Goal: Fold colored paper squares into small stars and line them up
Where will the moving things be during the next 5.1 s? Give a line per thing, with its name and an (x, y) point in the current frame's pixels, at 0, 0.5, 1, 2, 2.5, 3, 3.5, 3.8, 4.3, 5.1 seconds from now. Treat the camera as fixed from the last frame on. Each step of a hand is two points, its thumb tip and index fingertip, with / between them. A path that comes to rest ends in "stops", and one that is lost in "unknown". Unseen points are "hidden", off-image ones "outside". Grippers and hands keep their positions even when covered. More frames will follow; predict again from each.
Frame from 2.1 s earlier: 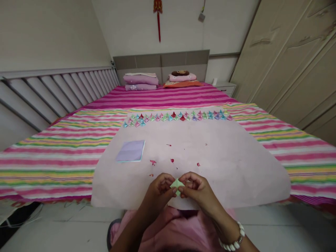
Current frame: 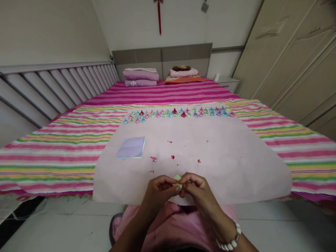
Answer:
light green origami star: (178, 181) (176, 180) (177, 182) (177, 180) (176, 183) (175, 184) (178, 185) (180, 185) (179, 173) (181, 153)
left hand: (181, 187)/(177, 185) (181, 188)/(175, 176) (175, 180)/(177, 188) (177, 186)/(180, 179) (177, 185)/(179, 184) (176, 185)/(177, 188) (178, 181)/(177, 190) (179, 181)/(173, 188) (177, 167)/(173, 179) (178, 153)/(179, 153)
right hand: (183, 184)/(180, 184) (178, 183)/(179, 182) (179, 180)/(181, 184) (179, 183)/(182, 186) (178, 185)/(182, 187) (178, 183)/(180, 186) (180, 179)/(183, 184) (180, 177)/(184, 185) (181, 167)/(188, 175) (181, 149)/(185, 156)

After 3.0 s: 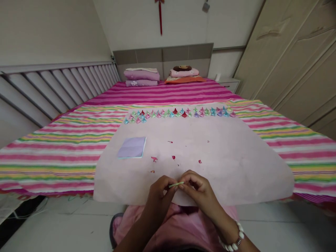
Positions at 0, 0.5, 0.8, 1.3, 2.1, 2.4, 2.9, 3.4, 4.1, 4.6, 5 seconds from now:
light green origami star: (176, 185) (179, 186) (181, 186) (180, 174) (182, 154) (181, 150) (179, 148) stops
left hand: (177, 185)/(178, 189) (179, 182)/(178, 191) (180, 181)/(174, 189) (177, 167)/(174, 179) (179, 154)/(180, 153) (178, 150)/(180, 150) (177, 148)/(177, 148) (175, 148)/(176, 149) (173, 147)/(174, 149) (171, 149)/(172, 149) (170, 149)/(174, 149)
right hand: (179, 184)/(181, 187) (181, 180)/(184, 185) (181, 177)/(186, 186) (182, 167)/(189, 175) (182, 149)/(185, 156) (181, 145)/(184, 153) (180, 142)/(182, 152) (178, 146)/(176, 147) (179, 147)/(178, 148) (181, 147)/(180, 148) (182, 148)/(181, 147)

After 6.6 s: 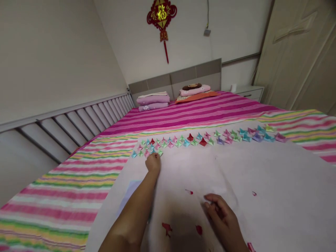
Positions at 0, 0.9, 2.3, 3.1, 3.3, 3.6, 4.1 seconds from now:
left hand: (159, 153)/(157, 155) (142, 180)/(144, 178) (145, 217)/(145, 202) (145, 216)/(145, 203) (145, 216)/(145, 203) (145, 216)/(145, 203) (145, 211)/(145, 201)

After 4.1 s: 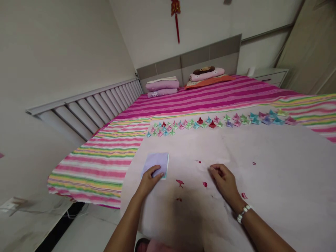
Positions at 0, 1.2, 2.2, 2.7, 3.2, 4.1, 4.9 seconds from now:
purple paper square: (156, 163) (156, 163) (156, 163) (156, 163) (157, 161) (189, 182) (212, 200)
left hand: (162, 172)/(161, 167) (167, 162)/(160, 160) (162, 178)/(162, 169) (162, 176)/(162, 169) (157, 166)/(156, 168) (165, 175)/(170, 166) (191, 209)/(178, 175)
right hand: (211, 167)/(211, 169) (211, 167)/(211, 169) (211, 167)/(211, 169) (211, 167)/(210, 169) (210, 167)/(210, 169) (225, 192)/(209, 182) (232, 222)/(228, 231)

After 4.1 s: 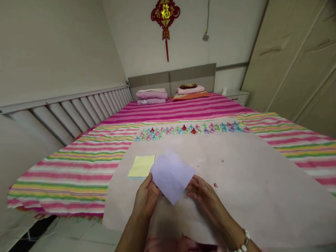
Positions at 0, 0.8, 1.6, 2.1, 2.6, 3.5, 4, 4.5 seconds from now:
purple paper square: (172, 176) (189, 185) (193, 192) (191, 194) (189, 197) (188, 196) (181, 192) (185, 197)
left hand: (152, 172)/(156, 164) (172, 193)/(163, 171) (181, 192)/(174, 174) (187, 192)/(189, 196) (187, 203)/(187, 197) (173, 192)/(167, 177) (180, 195)/(184, 190) (182, 198)/(188, 197)
right hand: (198, 179)/(188, 174) (202, 199)/(200, 209) (206, 196)/(203, 194) (204, 198)/(204, 203) (205, 205)/(205, 201) (206, 218)/(196, 218) (208, 211)/(200, 204) (200, 210)/(199, 188)

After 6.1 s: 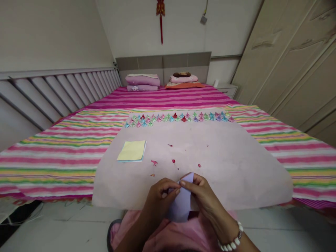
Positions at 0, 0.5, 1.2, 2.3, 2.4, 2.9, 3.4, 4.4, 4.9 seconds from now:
purple paper square: (181, 198) (181, 191) (175, 175) (179, 178) (179, 178) (182, 188) (181, 187) (177, 181) (176, 182)
left hand: (179, 190)/(181, 187) (176, 183)/(175, 191) (172, 178)/(171, 184) (176, 183)/(176, 187) (175, 181)/(176, 187) (176, 182)/(177, 188) (175, 182)/(174, 188) (175, 182)/(177, 180) (174, 183)/(174, 173)
right hand: (182, 182)/(183, 181) (189, 171)/(185, 168) (182, 184)/(183, 184) (180, 180)/(184, 188) (179, 181)/(184, 190) (182, 176)/(182, 186) (181, 182)/(181, 183) (181, 181)/(179, 184) (183, 183)/(176, 180)

